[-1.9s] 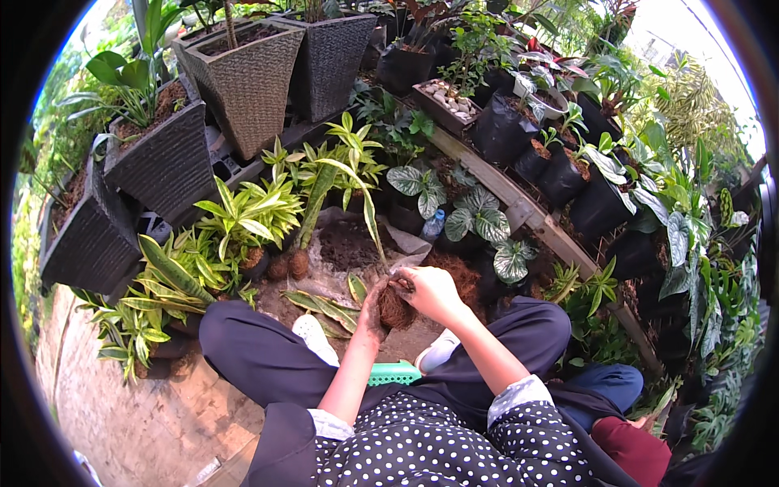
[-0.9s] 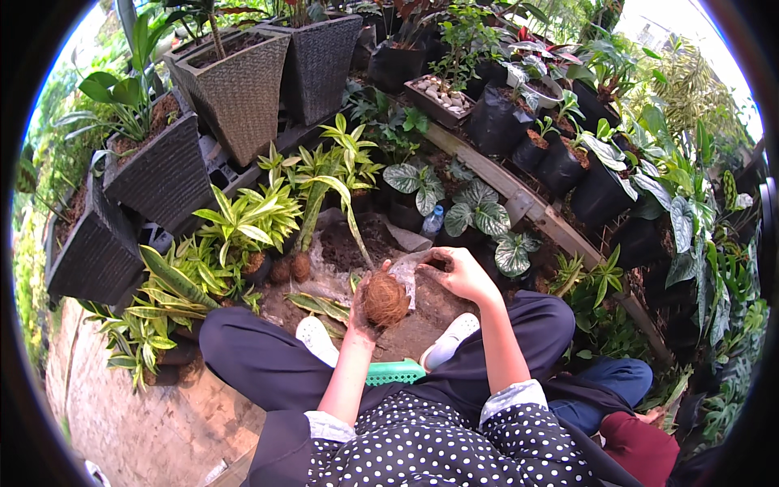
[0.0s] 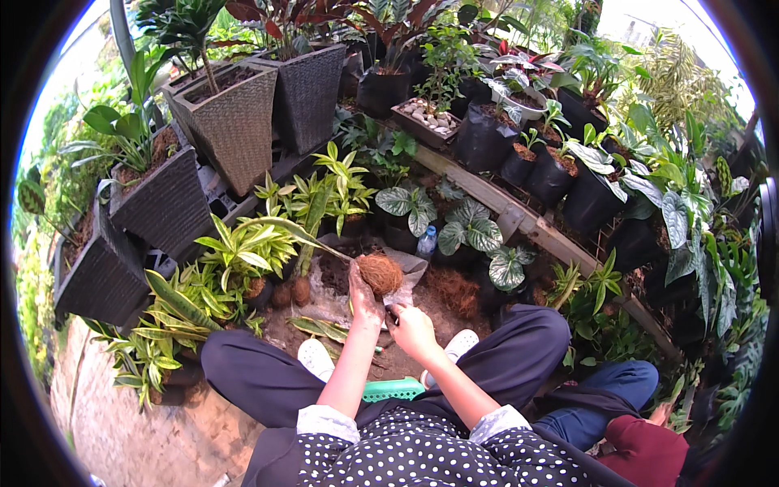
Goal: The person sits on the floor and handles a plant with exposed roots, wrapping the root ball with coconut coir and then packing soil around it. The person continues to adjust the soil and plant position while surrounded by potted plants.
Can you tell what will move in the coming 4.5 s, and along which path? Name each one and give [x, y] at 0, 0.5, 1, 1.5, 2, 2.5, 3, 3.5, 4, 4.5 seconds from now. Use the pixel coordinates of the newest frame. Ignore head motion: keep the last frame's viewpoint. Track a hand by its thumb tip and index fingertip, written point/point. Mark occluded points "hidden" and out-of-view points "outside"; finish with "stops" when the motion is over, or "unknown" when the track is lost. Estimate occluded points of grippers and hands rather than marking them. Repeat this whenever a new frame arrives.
snake plant with coir-wrapped root ball: [379, 274] [379, 276] [380, 280] [378, 283] [384, 291] [387, 306] [383, 297] [381, 274] [377, 270] [381, 276]
left hand: [352, 263]/[364, 256] [356, 267]/[362, 260] [361, 273]/[362, 263] [366, 274]/[364, 265] [371, 278]/[372, 269] [366, 285]/[381, 276] [358, 279]/[376, 265] [353, 266]/[366, 254] [349, 265]/[361, 254] [358, 265]/[363, 259]
right hand: [390, 319]/[391, 308] [377, 325]/[378, 314] [390, 311]/[381, 302] [421, 306]/[412, 298] [434, 219]/[427, 220] [425, 239]/[419, 239] [427, 238]/[425, 237] [405, 289]/[408, 286] [389, 325]/[390, 316] [405, 298]/[402, 294]

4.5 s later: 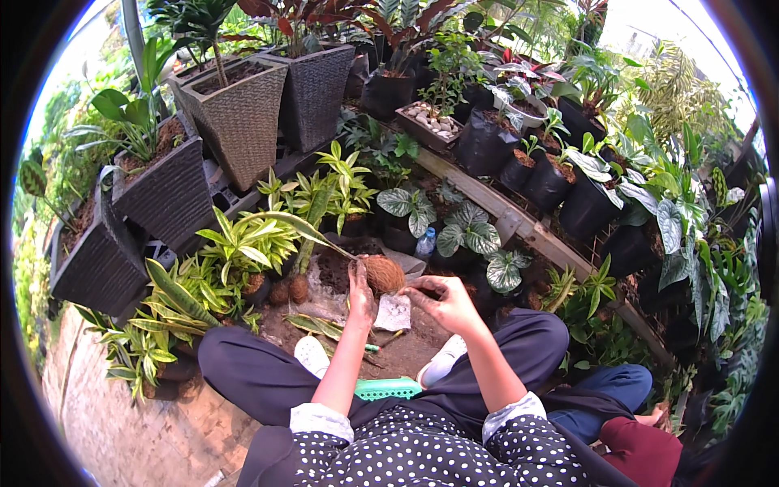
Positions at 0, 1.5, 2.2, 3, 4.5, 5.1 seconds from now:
snake plant with coir-wrapped root ball: [382, 274] [390, 298] [396, 301] [401, 306] [391, 278] [397, 290]
thin green thread: hidden [423, 261] [425, 273] [421, 285] hidden [429, 268]
left hand: [360, 263]/[365, 257] [370, 281]/[394, 273] [378, 283]/[401, 280] [384, 290]/[404, 278] [385, 266]/[378, 260] [396, 281]/[390, 270]
right hand: [408, 293]/[405, 290] [445, 246]/[437, 248] [444, 255]/[438, 258] [430, 283]/[431, 280] [429, 307]/[425, 301] [446, 253]/[443, 254]

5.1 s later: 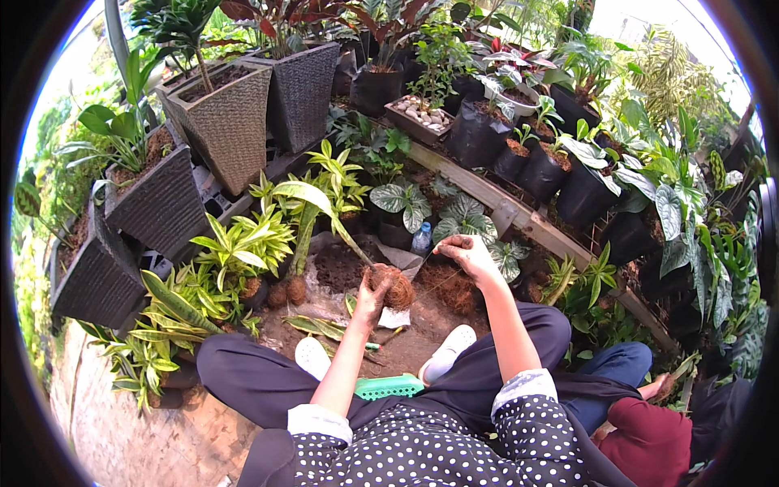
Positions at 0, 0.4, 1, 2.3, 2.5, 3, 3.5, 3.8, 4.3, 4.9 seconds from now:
snake plant with coir-wrapped root ball: [392, 287] [397, 290] [401, 272] [390, 288] [393, 284] [382, 269] [376, 269] [375, 270] [381, 276] [380, 275]
thin green thread: [422, 264] [422, 267] hidden [414, 261] [403, 262] hidden hidden hidden [402, 263] hidden
left hand: [390, 278]/[384, 267] [390, 281]/[388, 268] [389, 259]/[387, 246] [372, 272]/[379, 261] [371, 268]/[382, 260] [368, 256]/[369, 249] [365, 257]/[359, 254] [367, 259]/[359, 254] [374, 269]/[369, 256] [354, 268]/[363, 254]
right hand: [440, 248]/[436, 248] [434, 258]/[432, 258] [387, 302]/[387, 289] [425, 248]/[424, 248] [411, 260]/[412, 260] [385, 298]/[385, 291] [394, 293]/[396, 288] [404, 279]/[405, 275] [410, 256]/[408, 256] [391, 261]/[392, 258]

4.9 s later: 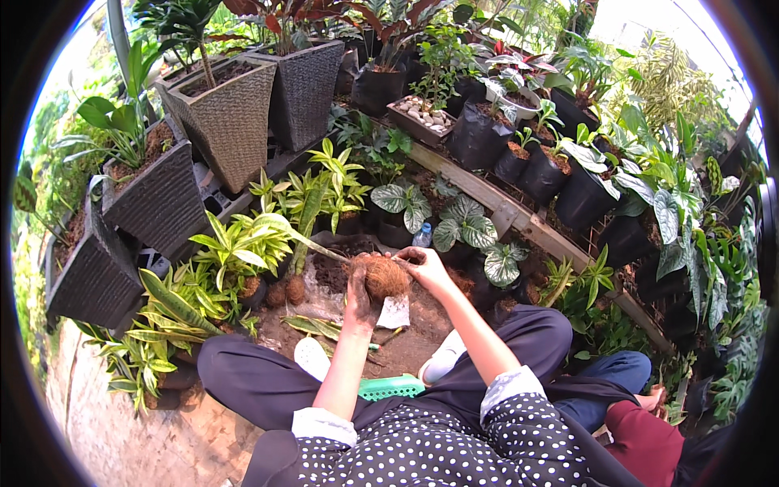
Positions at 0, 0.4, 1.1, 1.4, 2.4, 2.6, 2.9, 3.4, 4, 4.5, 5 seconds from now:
snake plant with coir-wrapped root ball: [385, 276] [382, 263] [379, 268] [384, 271] [398, 285] [403, 282] [403, 284] [406, 287] [400, 271] [381, 265] [367, 264]
left hand: [360, 268]/[368, 254] [357, 260]/[371, 252] [363, 266]/[365, 256] [367, 269]/[368, 257] [380, 277]/[389, 264] [385, 275]/[393, 265] [382, 276]/[391, 265] [379, 278]/[397, 268] [374, 268]/[387, 258] [355, 263]/[370, 252] [344, 266]/[361, 251]
right hand: [394, 262]/[395, 259] [384, 291]/[385, 291] [406, 281]/[407, 279] [420, 256]/[425, 253] [428, 247]/[431, 243] [434, 245]/[438, 239] [439, 246]/[443, 240] [429, 260]/[432, 257] [396, 299]/[394, 298] [389, 306]/[392, 302] [405, 305]/[413, 303]

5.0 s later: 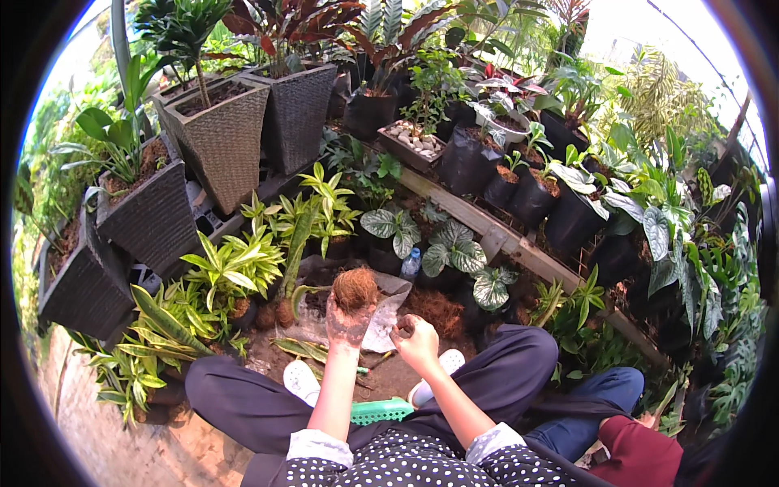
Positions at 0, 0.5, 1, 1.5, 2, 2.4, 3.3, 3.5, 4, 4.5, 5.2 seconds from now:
snake plant with coir-wrapped root ball: [355, 290] [364, 300] [347, 284] [369, 292] [379, 300] [380, 302] [381, 328] [378, 330] [377, 332] [384, 311] [381, 312]
left hand: [333, 291]/[350, 277] [340, 299]/[354, 284] [323, 285]/[337, 274] [350, 294]/[350, 289] [365, 297]/[363, 284] [367, 298]/[360, 285] [354, 307]/[382, 308] [352, 304]/[380, 310] [358, 304]/[382, 303] [355, 295]/[374, 286] [358, 297]/[367, 294]
right hand: [393, 330]/[401, 328] [417, 304]/[423, 303] [369, 346]/[369, 336] [367, 337]/[362, 320] [395, 291]/[397, 286] [393, 294]/[396, 294] [439, 272]/[448, 265] [438, 281]/[445, 275] [429, 295]/[435, 292] [390, 324]/[396, 319] [377, 347]/[380, 341]

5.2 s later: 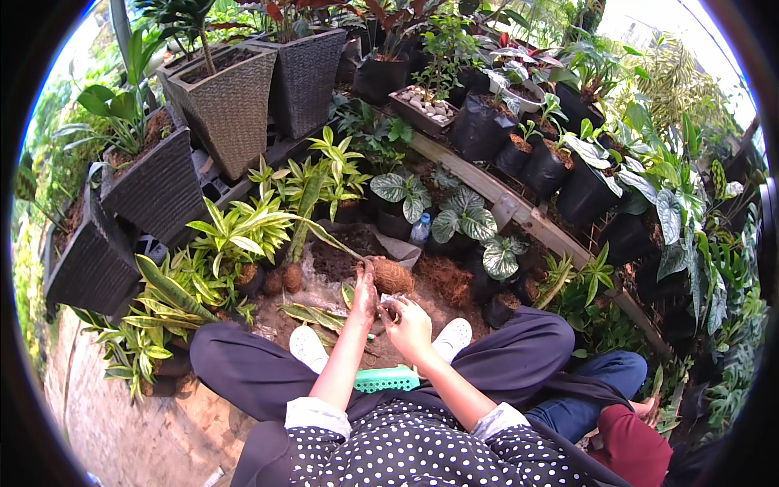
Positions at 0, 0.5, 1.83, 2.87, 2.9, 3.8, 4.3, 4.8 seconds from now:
snake plant with coir-wrapped root ball: [389, 276] [389, 278] [377, 301] [381, 280] [381, 279] [391, 280] [400, 285] [399, 295]
left hand: [366, 261]/[376, 258] [375, 263]/[382, 260] [362, 275]/[380, 264] [354, 269]/[361, 266] [355, 270]/[361, 267] [379, 264]/[386, 258] [388, 266]/[397, 259] [385, 270]/[402, 262]
right hand: [384, 312]/[387, 306] [406, 272]/[409, 267] [403, 269]/[406, 267] [379, 305]/[381, 304] [379, 306]/[382, 304] [395, 277]/[394, 266] [410, 264]/[411, 257] [405, 265]/[410, 262]

